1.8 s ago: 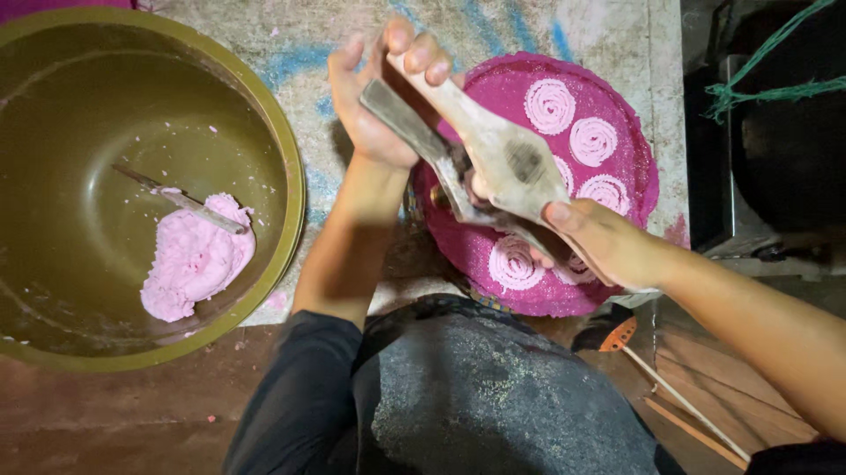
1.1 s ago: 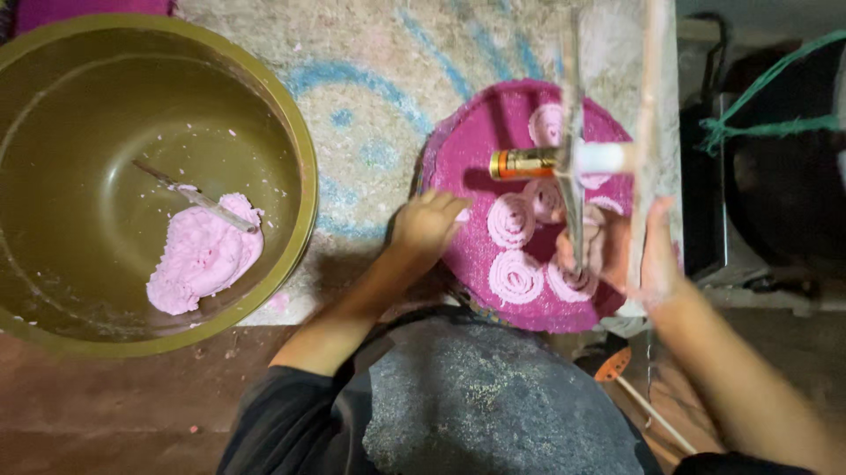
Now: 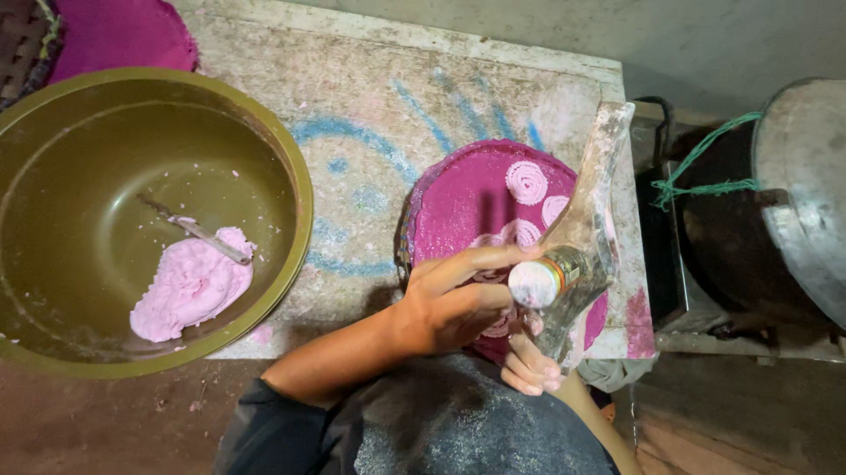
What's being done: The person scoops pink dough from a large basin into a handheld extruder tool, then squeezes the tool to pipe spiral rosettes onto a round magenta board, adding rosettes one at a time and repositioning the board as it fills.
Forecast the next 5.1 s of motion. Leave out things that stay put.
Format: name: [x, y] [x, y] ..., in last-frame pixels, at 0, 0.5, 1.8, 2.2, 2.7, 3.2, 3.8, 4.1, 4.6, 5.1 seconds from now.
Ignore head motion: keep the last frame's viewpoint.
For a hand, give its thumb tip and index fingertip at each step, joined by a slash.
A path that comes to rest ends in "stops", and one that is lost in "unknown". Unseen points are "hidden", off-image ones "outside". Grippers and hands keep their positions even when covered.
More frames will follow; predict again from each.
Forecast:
extruder barrel half with orange tube: [571, 274] [568, 272] [479, 267] [452, 238] [471, 227] [470, 221] [461, 215] [471, 237] [478, 209] [509, 192]
wooden extruder plunger with white piston: [608, 237] [603, 239] [526, 246] [492, 229] [516, 218] [516, 212] [504, 204] [512, 225] [518, 204] [553, 197]
round magenta mat with dough rosettes: [505, 240] [505, 240] [505, 240] [505, 240] [505, 240] [505, 240] [505, 240] [505, 240] [505, 240] [524, 247]
left hand: [516, 304]/[517, 289] [510, 304]/[526, 281] [396, 161]/[438, 163] [390, 136]/[409, 158] [391, 117]/[419, 142] [387, 108]/[423, 133] [374, 94]/[415, 121] [385, 125]/[422, 146] [456, 196]/[464, 210] [426, 231]/[429, 203]
right hand: [553, 307]/[538, 327] [551, 304]/[533, 322] [558, 275]/[529, 304] [529, 256]/[524, 297] [548, 243]/[534, 271] [551, 241]/[541, 279] [536, 235]/[532, 272] [548, 253]/[546, 298] [552, 235]/[532, 252] [581, 231]/[550, 246]

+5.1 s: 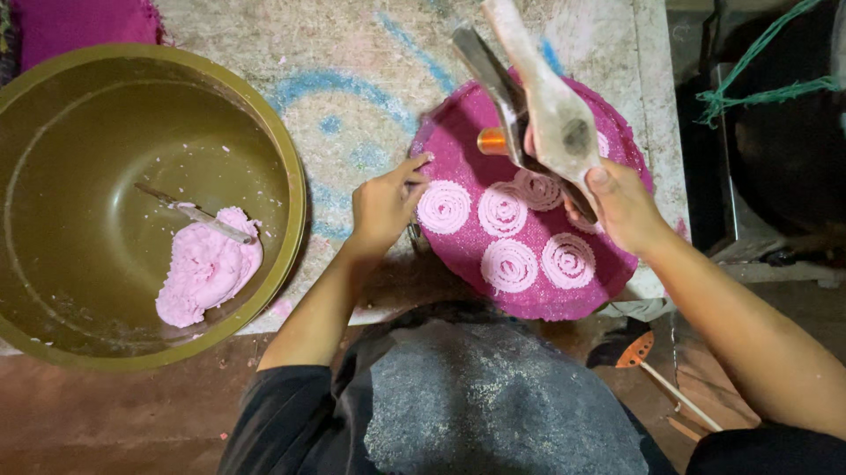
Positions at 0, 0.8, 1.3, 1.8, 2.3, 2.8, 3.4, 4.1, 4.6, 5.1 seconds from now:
extruder barrel half with orange tube: [513, 132] [495, 127] [490, 122] [497, 124] [483, 125] [480, 114] [527, 110] [560, 86] [623, 109] [684, 185]
wooden extruder plunger with white piston: [564, 132] [532, 110] [527, 104] [535, 103] [520, 104] [512, 93] [561, 89] [592, 74] [665, 113] [720, 196]
left hand: [427, 186]/[426, 154] outside/[438, 31] outside/[432, 18] outside/[433, 15] outside/[423, 20] outside/[417, 6] outside [514, 102]/[518, 81] [527, 115]/[513, 106] [486, 102]/[480, 102]
right hand: [598, 169]/[565, 188] [569, 133]/[563, 162] [566, 125]/[564, 168] [577, 125]/[574, 175] [563, 126]/[558, 172] [551, 118]/[543, 153] [598, 120]/[603, 159] [617, 105]/[615, 146] [689, 154]/[633, 172] [730, 246]/[661, 238]

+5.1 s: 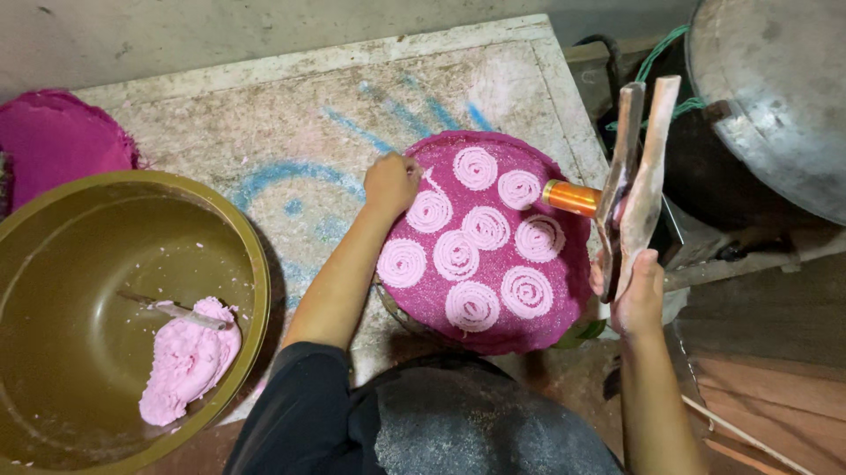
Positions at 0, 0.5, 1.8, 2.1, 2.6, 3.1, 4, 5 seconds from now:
extruder barrel half with orange tube: [605, 205] [611, 217] [644, 254] [614, 243] [621, 241] stops
wooden extruder plunger with white piston: [641, 208] [646, 221] [641, 239] [603, 248] stops
round magenta mat with dough rosettes: [481, 241] [480, 241] [485, 237] [485, 237] [484, 239] [485, 238] [314, 128] [314, 128]
left hand: [422, 164]/[418, 165] [426, 173]/[436, 148] [349, 316]/[333, 299] [369, 263]/[360, 248] [393, 222]/[379, 211] [401, 202]/[391, 194] [168, 37]/[148, 22] [371, 193]/[347, 175]
right hand: [657, 251]/[603, 254] [662, 268]/[608, 262] [632, 271]/[664, 275] [603, 275]/[644, 263] [573, 272]/[591, 263] [569, 269]/[580, 272] [413, 100]/[417, 84] [597, 293]/[637, 284]

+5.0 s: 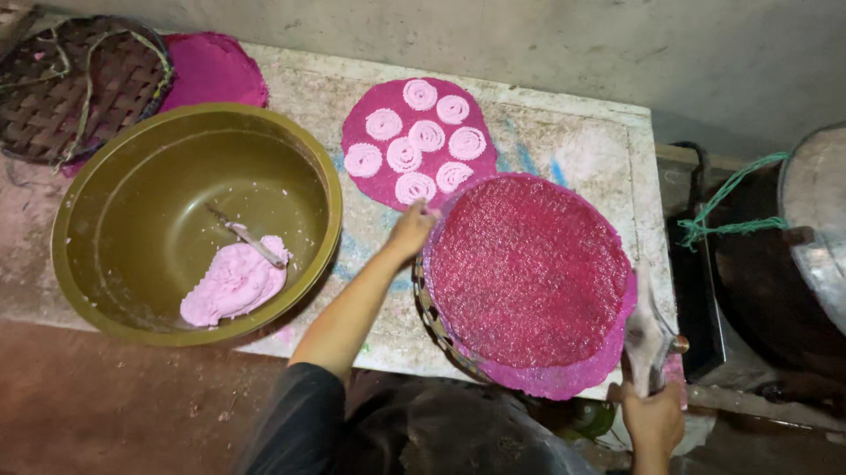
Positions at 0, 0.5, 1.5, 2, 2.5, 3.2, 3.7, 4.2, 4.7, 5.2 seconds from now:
extruder barrel half with orange tube: [661, 343] [668, 361] [655, 330] [680, 334] [470, 361] [97, 268] [121, 247] [121, 277] [128, 275] [141, 256]
wooden extruder plunger with white piston: [644, 339] [691, 365] [670, 342] [710, 347] [483, 344] [289, 317] [145, 172] [122, 191] [126, 190] [173, 174]
thin metal dough knife: [246, 235] [246, 235] [246, 235] [246, 235] [246, 235] [246, 235] [249, 218] [253, 201] [229, 286] [191, 232]
lump of pink dough: [235, 281] [235, 281] [235, 281] [235, 281] [235, 281] [235, 281] [235, 281] [235, 281] [227, 276] [152, 279]
left hand: [446, 205]/[431, 183] [445, 188]/[444, 170] [471, 209]/[473, 200] [448, 239]/[443, 217] [470, 389]/[480, 320] [101, 324]/[125, 297] [130, 255]/[124, 234] [121, 253]/[82, 226] [129, 254]/[93, 229] [138, 253]/[103, 202]
right hand: [621, 379]/[665, 386] [643, 366]/[641, 371] [622, 352]/[631, 352] [643, 365]/[651, 353] [528, 383]/[517, 347] [300, 313]/[304, 282] [205, 216]/[201, 187] [278, 231]/[286, 228] [257, 286]/[249, 282] [192, 230]/[195, 226]

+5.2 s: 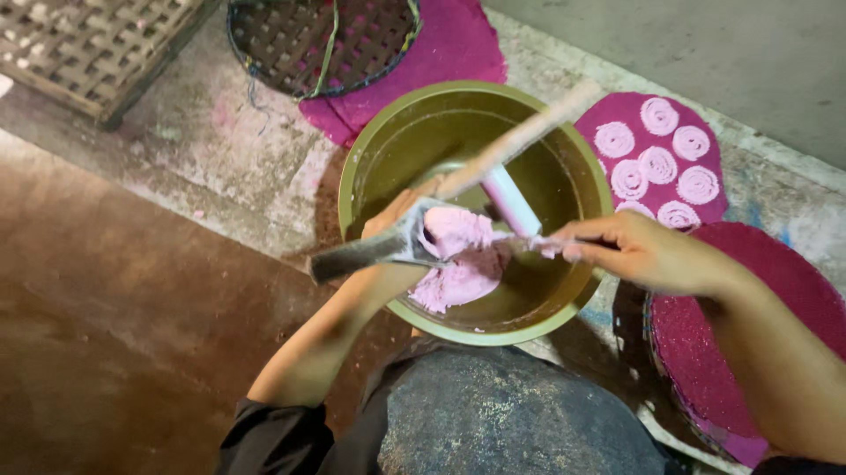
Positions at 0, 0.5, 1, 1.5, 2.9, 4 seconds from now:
extruder barrel half with orange tube: [420, 235] [417, 217] [389, 190] [410, 171] [437, 219] [350, 144]
wooden extruder plunger with white piston: [492, 165] [469, 164] [425, 122] [438, 80] [499, 172] [382, 84]
thin metal dough knife: [522, 241] [493, 229] [497, 196] [497, 202] [551, 231] [453, 242]
left hand: [446, 241]/[436, 182] [442, 220]/[438, 196] [426, 198]/[422, 170] [436, 181]/[408, 137] [451, 216]/[458, 208] [374, 153]/[364, 133]
right hand: [561, 253]/[540, 241] [567, 249]/[561, 236] [560, 240]/[538, 210] [508, 241]/[504, 212] [516, 248]/[513, 237] [484, 272]/[478, 246]

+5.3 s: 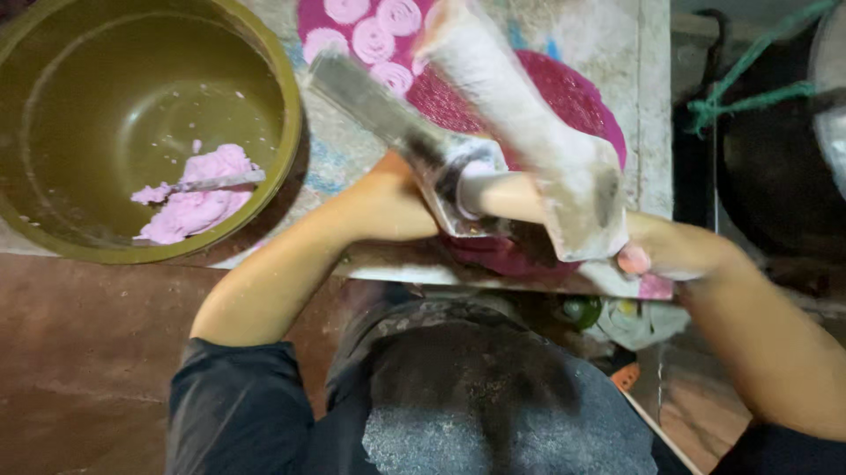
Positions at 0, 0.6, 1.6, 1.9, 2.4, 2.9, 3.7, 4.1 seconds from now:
extruder barrel half with orange tube: [460, 182] [487, 207] [478, 185] [476, 171] [469, 168] [513, 200] [585, 186] [600, 191]
wooden extruder plunger with white piston: [571, 185] [566, 191] [538, 169] [540, 160] [527, 157] [588, 195] [652, 215] [674, 215]
left hand: [479, 234]/[495, 172] [406, 108]/[433, 85] [399, 62]/[424, 63] [391, 34]/[421, 42] [390, 32]/[417, 41] [431, 56]/[500, 64] [478, 214]/[487, 188] [519, 134]/[533, 100]
right hand: [636, 253]/[535, 213] [626, 251]/[569, 269] [594, 223]/[562, 269] [590, 229]/[563, 273] [572, 222]/[556, 267] [625, 233]/[578, 273] [656, 266]/[583, 232] [690, 273]/[608, 238]

